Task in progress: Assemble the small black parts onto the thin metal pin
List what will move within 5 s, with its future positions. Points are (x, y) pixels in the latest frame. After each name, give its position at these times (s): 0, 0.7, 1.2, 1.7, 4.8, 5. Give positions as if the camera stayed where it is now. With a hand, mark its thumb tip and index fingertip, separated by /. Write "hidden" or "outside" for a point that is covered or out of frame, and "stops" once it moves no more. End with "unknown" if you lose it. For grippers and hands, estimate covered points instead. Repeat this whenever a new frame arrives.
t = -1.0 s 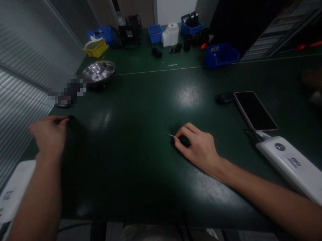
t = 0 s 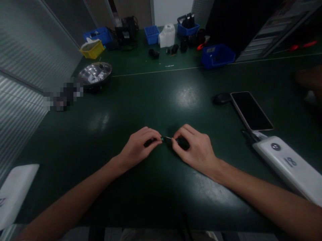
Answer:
small black plastic part: (157, 140) (158, 138) (157, 139) (161, 144) hidden (101, 126)
right hand: (175, 140)/(176, 141) (173, 141)/(172, 143) (172, 143)/(171, 143) (170, 146)/(170, 146) outside outside

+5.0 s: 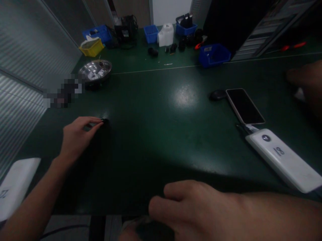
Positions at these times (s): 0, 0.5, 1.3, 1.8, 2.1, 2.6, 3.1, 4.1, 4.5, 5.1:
black-handled tool with thin metal pin: hidden (183, 136) (181, 141) (180, 143) (181, 141) (182, 139) (187, 132) stops
small black plastic part: (103, 121) (158, 135) (162, 138) (163, 141) (163, 139) (162, 138) (166, 136) (69, 113) (69, 114) (152, 129)
left hand: (102, 126)/(101, 121) (161, 140)/(163, 133) (163, 142)/(167, 137) (164, 144)/(169, 137) (163, 143)/(170, 134) (163, 142)/(171, 131) (168, 141)/(172, 136) (73, 114)/(70, 110) (72, 115)/(70, 116) (147, 132)/(147, 129)
right hand: outside (176, 135)/(174, 136) (174, 141)/(173, 142) (173, 144)/(172, 143) (175, 141)/(173, 141) (177, 137)/(176, 138) (181, 131)/(181, 132) (181, 130)/(181, 132) (181, 130)/(181, 132) (180, 132)/(180, 133)

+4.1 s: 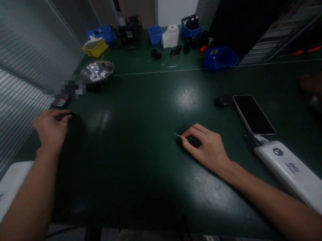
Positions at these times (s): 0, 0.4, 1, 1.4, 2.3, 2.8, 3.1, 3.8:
black-handled tool with thin metal pin: (190, 140) (190, 140) (190, 142) (189, 146) (185, 150) stops
small black plastic part: (69, 114) (69, 115) (153, 135) (164, 142) (166, 146) (165, 145) (165, 145) (163, 143)
left hand: (73, 115)/(70, 112) (71, 116)/(70, 117) (148, 139)/(148, 136) (164, 146)/(166, 143) (167, 151)/(173, 145) (161, 142)/(168, 137) (159, 141)/(168, 135) (160, 146)/(167, 140)
right hand: (184, 138)/(184, 140) (184, 138)/(184, 140) (183, 141)/(182, 141) (182, 145)/(182, 146) (179, 149)/(178, 148) stops

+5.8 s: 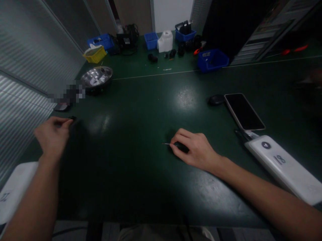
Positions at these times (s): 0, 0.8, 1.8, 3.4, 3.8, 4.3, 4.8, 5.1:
black-handled tool with thin metal pin: (179, 147) (179, 145) (179, 146) (183, 139) stops
small black plastic part: hidden (159, 142) (159, 143) (163, 142) (118, 122) (66, 124) stops
right hand: (174, 146)/(173, 145) (174, 145)/(173, 145) (173, 147)/(172, 146) (177, 137)/(178, 138) stops

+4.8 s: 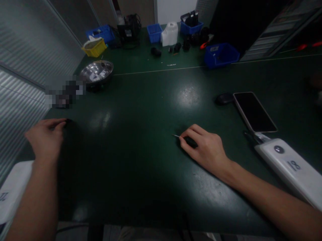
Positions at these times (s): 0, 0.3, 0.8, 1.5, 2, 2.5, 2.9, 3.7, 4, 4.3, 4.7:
black-handled tool with thin metal pin: (188, 141) (188, 140) (187, 140) (186, 147) (185, 148) (184, 149) (185, 144) (189, 138) stops
small black plastic part: (65, 122) (66, 122) (138, 130) (164, 142) (165, 143) (167, 146) (166, 143) (165, 134) (170, 137) (146, 130) (73, 119)
left hand: (65, 123)/(63, 119) (66, 123)/(64, 123) (136, 135)/(136, 131) (164, 146)/(169, 141) (164, 147)/(170, 141) (167, 149)/(174, 143) (163, 149)/(173, 138) (161, 135)/(170, 134) (165, 141)/(173, 139) (141, 134)/(148, 128) (75, 121)/(73, 116)
right hand: (182, 139)/(182, 139) (182, 139)/(182, 139) (182, 139)/(183, 140) (180, 145)/(179, 145) (179, 147)/(178, 146) (177, 149)/(177, 147) (180, 142)/(180, 142) (183, 136)/(184, 137) stops

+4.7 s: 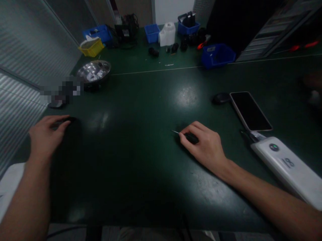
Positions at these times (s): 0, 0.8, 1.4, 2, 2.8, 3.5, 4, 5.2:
black-handled tool with thin metal pin: (188, 137) (188, 137) (188, 137) (186, 141) (186, 143) (187, 141) (187, 138) (188, 137)
small black plastic part: (70, 119) (66, 119) (66, 119) (164, 137) (165, 140) (168, 140) (167, 144) (45, 125)
left hand: (72, 122)/(70, 116) (67, 121)/(65, 116) (69, 120)/(65, 119) (167, 142)/(168, 142) (165, 142)/(170, 138) (167, 144)/(175, 135) (168, 148)/(175, 139) (53, 125)/(48, 125)
right hand: (182, 135)/(182, 136) (182, 135)/(182, 136) (182, 135)/(182, 136) (181, 139)/(180, 141) (180, 142)/(179, 144) (180, 138)/(179, 140) (182, 136)/(183, 137) (182, 135)/(182, 136)

